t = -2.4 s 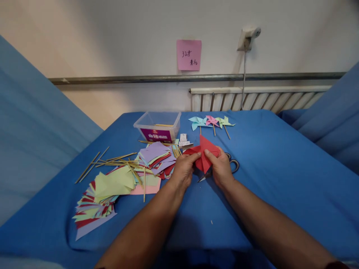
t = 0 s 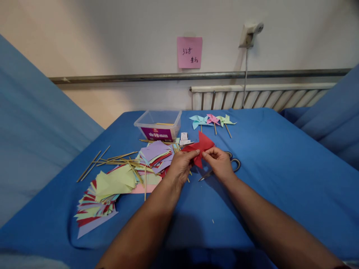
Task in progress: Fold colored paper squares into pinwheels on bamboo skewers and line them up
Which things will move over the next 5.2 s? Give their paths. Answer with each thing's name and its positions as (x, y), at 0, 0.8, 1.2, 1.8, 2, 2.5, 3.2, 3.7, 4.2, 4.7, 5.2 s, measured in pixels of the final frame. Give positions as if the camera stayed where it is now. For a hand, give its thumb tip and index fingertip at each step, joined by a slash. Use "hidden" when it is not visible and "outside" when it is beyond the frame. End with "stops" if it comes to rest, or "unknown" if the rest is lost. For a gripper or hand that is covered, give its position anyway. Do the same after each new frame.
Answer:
red paper pinwheel: (200, 150) (200, 150) (200, 156) (206, 151) (206, 151) (204, 153) (193, 148) (199, 149) stops
left hand: (202, 151)/(200, 152) (202, 152)/(198, 154) (202, 157)/(202, 155) (203, 152)/(202, 151) (207, 154)/(205, 151) (206, 154)/(203, 152) (193, 148)/(190, 147) (200, 151)/(198, 148) (202, 152)/(199, 150) stops
right hand: (202, 153)/(205, 157) (201, 154)/(204, 157) (207, 149)/(209, 145) (208, 148)/(212, 145) (209, 148)/(214, 145) (207, 150)/(212, 146) (200, 159)/(196, 155) (203, 153)/(204, 157) stops

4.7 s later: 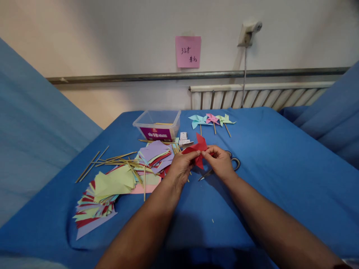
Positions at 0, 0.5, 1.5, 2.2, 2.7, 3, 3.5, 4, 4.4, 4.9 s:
red paper pinwheel: (200, 149) (200, 149) (201, 149) (201, 149) (187, 143) (183, 141) (188, 144) stops
left hand: (202, 152)/(199, 150) (203, 152)/(199, 150) (203, 153)/(200, 150) (203, 152)/(200, 150) (190, 144)/(186, 142) (184, 142)/(181, 144) (191, 145)/(188, 146) stops
right hand: (203, 152)/(204, 156) (203, 152)/(205, 157) (203, 151)/(206, 157) (203, 152)/(205, 156) (208, 146)/(210, 144) (200, 158)/(198, 158) (199, 160)/(197, 160) (201, 160)/(200, 160) (202, 159)/(202, 162) (202, 165)/(199, 166)

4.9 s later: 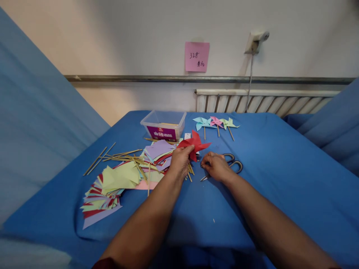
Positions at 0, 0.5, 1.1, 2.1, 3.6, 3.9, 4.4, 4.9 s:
red paper pinwheel: (194, 145) (195, 145) (194, 144) (194, 145) (204, 147) stops
left hand: (196, 146)/(194, 148) (196, 145)/(194, 148) (196, 145)/(194, 147) (196, 145)/(194, 146) (205, 150)/(204, 155) (208, 150)/(206, 151) stops
right hand: (205, 165)/(202, 166) (206, 161)/(204, 160) (203, 162)/(203, 163) (200, 165)/(201, 167) (207, 154)/(205, 154) (209, 152)/(208, 153) stops

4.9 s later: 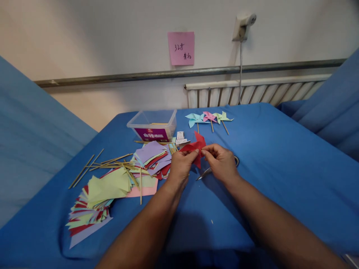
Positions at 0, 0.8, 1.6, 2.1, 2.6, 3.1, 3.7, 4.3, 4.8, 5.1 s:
red paper pinwheel: (197, 147) (202, 148) (202, 149) (201, 151) (189, 146) (173, 139) (174, 140) (194, 147) (200, 146) (202, 146)
bamboo skewer: hidden hidden hidden hidden hidden hidden (187, 156) (202, 134) (209, 135) (211, 136)
small metal thumbtack: (201, 151) (200, 152) (200, 152) (200, 153) hidden hidden hidden (194, 148) (200, 146) (201, 146)
left hand: (201, 150)/(199, 150) (201, 151)/(199, 150) (202, 153)/(200, 152) (203, 152)/(200, 154) (189, 146)/(185, 148) (173, 139)/(168, 139) (174, 140)/(171, 140) (194, 149)/(188, 146) (197, 151)/(192, 141) (196, 155)/(203, 146)
right hand: (203, 151)/(201, 151) (201, 150)/(204, 140) (201, 151)/(203, 152) (201, 151)/(202, 152) (208, 147)/(205, 147) (181, 166)/(182, 162) (191, 164)/(190, 165) (198, 145)/(199, 151) (200, 144)/(201, 147) (201, 143)/(202, 146)

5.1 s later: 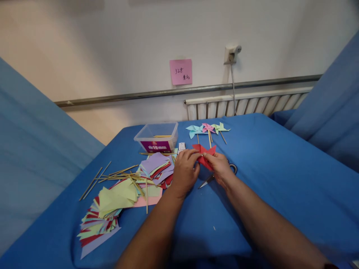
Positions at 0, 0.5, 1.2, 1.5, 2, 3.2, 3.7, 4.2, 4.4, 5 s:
red paper pinwheel: (203, 155) (197, 157) (174, 148) (185, 152) (185, 152) (191, 152) stops
bamboo skewer: (211, 146) (205, 153) (190, 175) (198, 178) (198, 174) (194, 176) stops
left hand: (198, 163)/(204, 155) (195, 161)/(199, 157) (175, 150)/(173, 151) (186, 152)/(184, 156) (187, 154)/(186, 156) (192, 156)/(188, 157) stops
right hand: (202, 153)/(203, 155) (205, 149)/(201, 160) (186, 173)/(184, 177) (189, 165)/(190, 169) (192, 163)/(193, 168) (191, 163)/(192, 167) (191, 164)/(193, 167) (190, 165)/(194, 168) stops

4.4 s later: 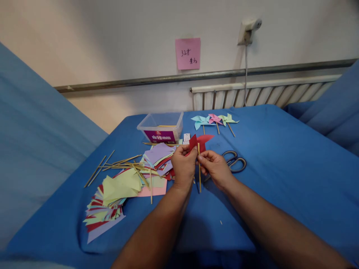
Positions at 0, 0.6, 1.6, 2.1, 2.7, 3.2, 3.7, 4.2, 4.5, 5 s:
red paper pinwheel: (197, 143) (199, 142) (199, 143) (199, 142) (202, 141) (202, 142) (197, 145) (206, 150) (208, 153) (207, 154)
bamboo skewer: (200, 167) (201, 166) (202, 165) (203, 163) (204, 161) (200, 166) (192, 168) (196, 174) (196, 177) (196, 177)
left hand: (197, 147)/(193, 148) (199, 148)/(193, 146) (201, 149)/(195, 144) (205, 149)/(199, 143) (192, 143)/(195, 139) (202, 145)/(199, 148) (198, 144)/(194, 146) (205, 150)/(202, 149) (209, 152)/(207, 149) (207, 152)/(207, 150)
right hand: (197, 156)/(199, 159) (198, 154)/(202, 160) (197, 155)/(202, 159) (200, 154)/(201, 158) (202, 151)/(203, 154) (200, 153)/(197, 156) (204, 150)/(204, 153) (211, 144)/(210, 149) (214, 143)/(212, 149) (211, 148)/(210, 149)

